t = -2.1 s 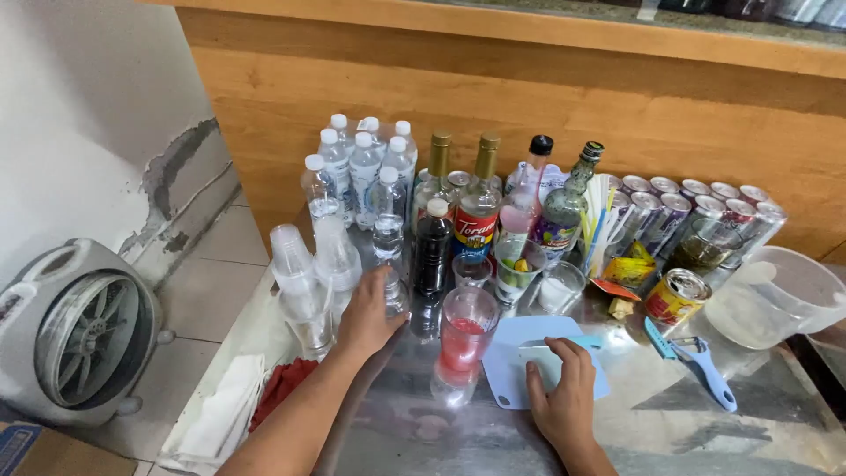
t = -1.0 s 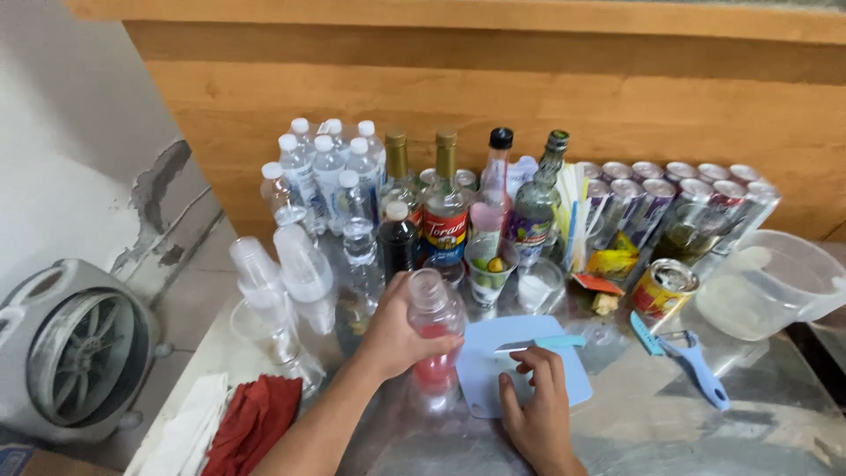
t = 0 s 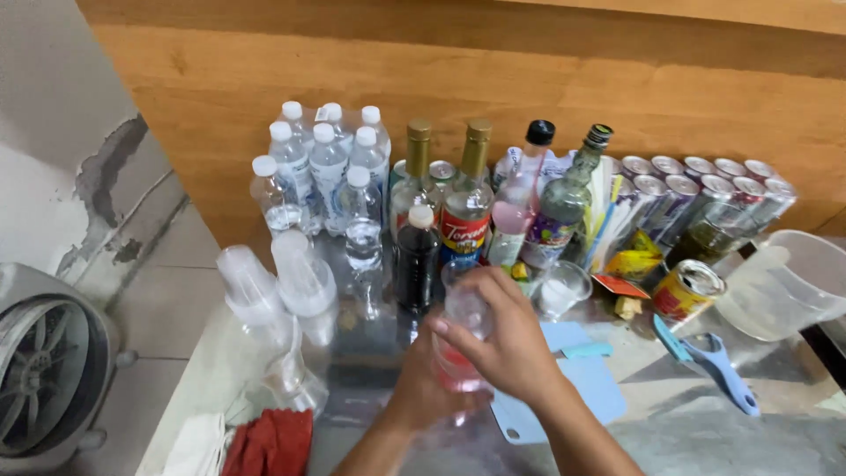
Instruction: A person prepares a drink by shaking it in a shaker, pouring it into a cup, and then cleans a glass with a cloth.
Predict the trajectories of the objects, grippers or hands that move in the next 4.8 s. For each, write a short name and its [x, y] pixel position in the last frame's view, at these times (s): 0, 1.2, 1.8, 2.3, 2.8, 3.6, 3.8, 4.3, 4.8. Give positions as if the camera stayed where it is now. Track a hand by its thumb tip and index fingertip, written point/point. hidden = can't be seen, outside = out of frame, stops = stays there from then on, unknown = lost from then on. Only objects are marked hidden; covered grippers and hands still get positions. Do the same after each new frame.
clear plastic shaker cup: [459, 360] [462, 359] [460, 367] [463, 367] [459, 369] [455, 363] [446, 353] [520, 282] [584, 260]
clear domed shaker lid: [467, 315] [475, 338] [470, 343] [474, 345] [464, 348] [459, 336] [406, 308] [448, 255] [504, 224]
left hand: [489, 394]/[457, 309] [500, 392]/[458, 300] [499, 393]/[468, 316] [501, 399]/[476, 328] [495, 396]/[474, 320] [474, 397]/[440, 312] [424, 372]/[388, 291] [489, 275]/[455, 200] [524, 268]/[490, 193]
right hand: [432, 323]/[453, 294] [467, 363]/[467, 300] [480, 364]/[479, 319] [483, 356]/[479, 319] [442, 342]/[448, 310] [482, 355]/[508, 298] [484, 371]/[491, 324] [565, 295]/[555, 275] [621, 269]/[629, 258]

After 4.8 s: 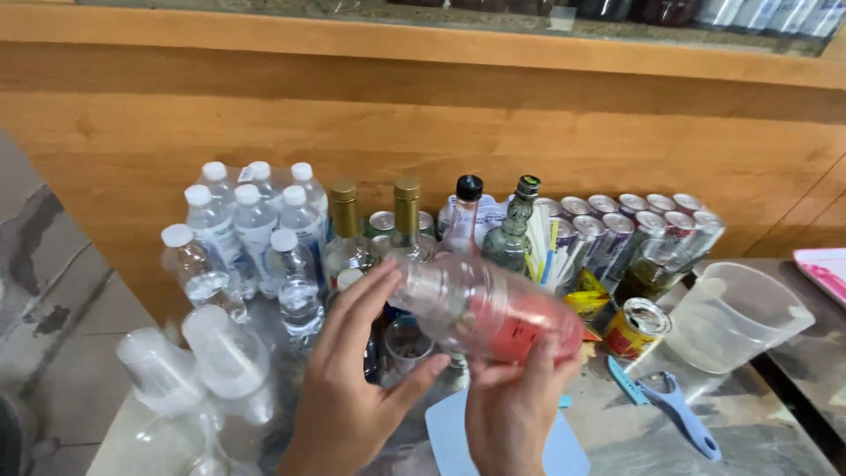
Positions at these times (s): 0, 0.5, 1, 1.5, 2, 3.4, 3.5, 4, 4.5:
clear plastic shaker cup: [521, 320] [513, 299] [517, 297] [520, 291] [532, 285] [495, 284] [529, 282] [503, 284] [510, 284]
clear domed shaker lid: [434, 290] [411, 277] [397, 279] [422, 265] [442, 249] [403, 277] [458, 248] [409, 285] [415, 281]
left hand: [440, 354]/[399, 272] [444, 355]/[362, 265] [425, 344]/[347, 274] [431, 347]/[361, 264] [425, 350]/[355, 271] [419, 337]/[359, 274] [416, 338]/[357, 279] [420, 337]/[367, 274] [412, 331]/[369, 271]
right hand: [553, 337]/[565, 316] [533, 308]/[552, 303] [527, 313]/[577, 296] [551, 294]/[567, 292] [574, 301]/[563, 269] [524, 281]/[544, 271] [583, 291]/[522, 240] [532, 278]/[539, 270] [537, 279]/[553, 268]

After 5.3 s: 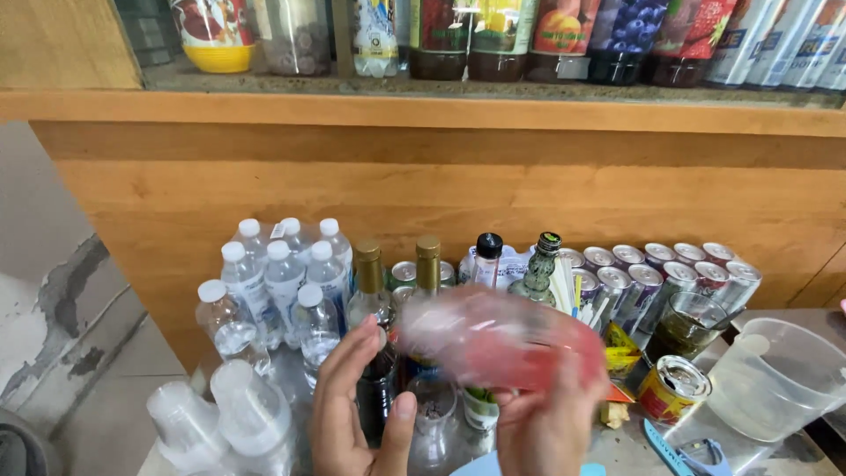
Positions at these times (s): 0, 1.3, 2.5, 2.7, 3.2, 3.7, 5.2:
clear plastic shaker cup: [539, 348] [492, 358] [516, 355] [515, 357] [513, 355] [515, 341] [524, 345]
clear domed shaker lid: [440, 328] [405, 349] [640, 331] [624, 321] [609, 319] [632, 332] [641, 327]
left hand: [403, 391]/[376, 340] [453, 420]/[374, 329] [416, 389]/[401, 327] [411, 386]/[399, 329] [421, 394]/[415, 345] [433, 398]/[421, 345] [438, 402]/[421, 345]
right hand: [567, 349]/[585, 339] [545, 343]/[490, 333] [514, 376]/[640, 314] [538, 367]/[612, 299] [551, 364]/[588, 311] [517, 361]/[626, 325] [541, 358]/[565, 303]

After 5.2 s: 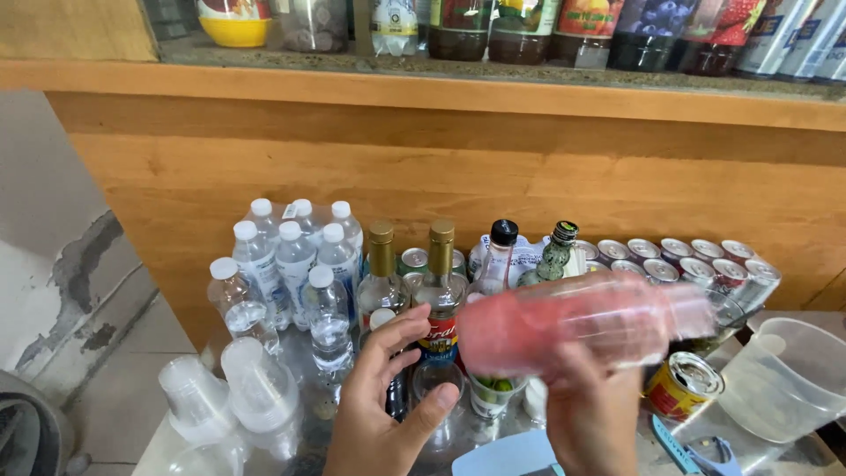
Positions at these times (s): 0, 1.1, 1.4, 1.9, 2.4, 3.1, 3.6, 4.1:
clear plastic shaker cup: [535, 331] [542, 332] [445, 392] [389, 353] [403, 363] [406, 367] hidden hidden
clear domed shaker lid: [658, 316] [646, 298] [444, 322] [280, 313] [299, 306] [311, 314] hidden hidden
left hand: [446, 383]/[430, 326] [423, 366]/[399, 305] [467, 410]/[444, 309] [384, 354]/[303, 299] [371, 350]/[319, 288] [364, 336]/[356, 318] unknown
right hand: [553, 343]/[578, 290] [572, 331]/[583, 303] [494, 395]/[487, 314] [537, 358]/[535, 314] [545, 358]/[543, 317] [543, 360]/[550, 320] unknown

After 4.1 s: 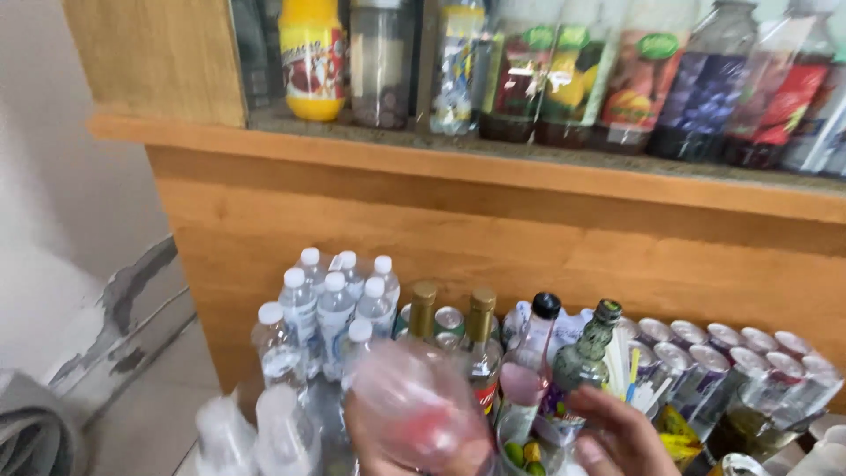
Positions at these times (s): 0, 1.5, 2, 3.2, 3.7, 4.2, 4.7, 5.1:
clear plastic shaker cup: hidden [413, 440] [528, 468] [581, 444] [571, 443] [568, 435] [589, 445] [591, 446]
clear domed shaker lid: hidden [429, 405] [559, 437] [700, 406] [680, 401] [683, 412] [685, 393] [686, 394]
right hand: [567, 441]/[581, 392] [538, 469]/[541, 415] outside/[584, 380] [597, 444]/[681, 398] [594, 443]/[645, 379] [604, 441]/[634, 378] [636, 428]/[641, 386] [648, 438]/[648, 383]

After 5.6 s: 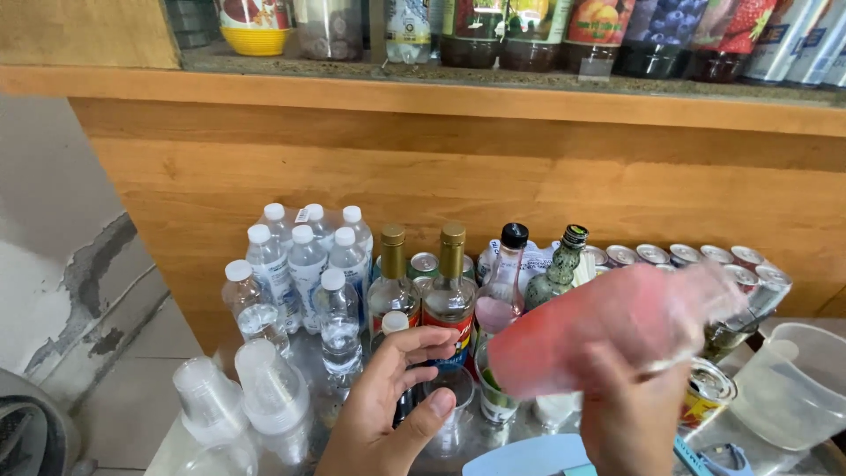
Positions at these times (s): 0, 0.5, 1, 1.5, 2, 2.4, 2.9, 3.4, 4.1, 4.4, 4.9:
clear plastic shaker cup: [560, 345] [556, 348] [553, 352] [550, 339] [556, 348] [551, 352] [551, 345] [542, 362] [468, 371] [456, 325] [467, 328]
clear domed shaker lid: [681, 307] [660, 306] [651, 302] [653, 327] [678, 312] [675, 312] [664, 318] [642, 305] [418, 373] [332, 358] [343, 358]
left hand: [441, 381]/[448, 331] [442, 380]/[451, 332] [442, 383]/[450, 332] [446, 379]/[455, 332] [446, 379]/[454, 331] [446, 381]/[456, 332] [449, 380]/[457, 332] [448, 381]/[457, 333] [492, 416]/[434, 313] [344, 340]/[423, 301] [423, 374]/[360, 301]
right hand: [602, 346]/[651, 308] [613, 336]/[608, 292] [577, 335]/[603, 300] [572, 349]/[655, 320] [581, 347]/[622, 310] [581, 352]/[640, 304] [554, 356]/[643, 313] [552, 360]/[628, 294] [462, 410]/[472, 342] [558, 372]/[611, 309] [560, 356]/[580, 315]

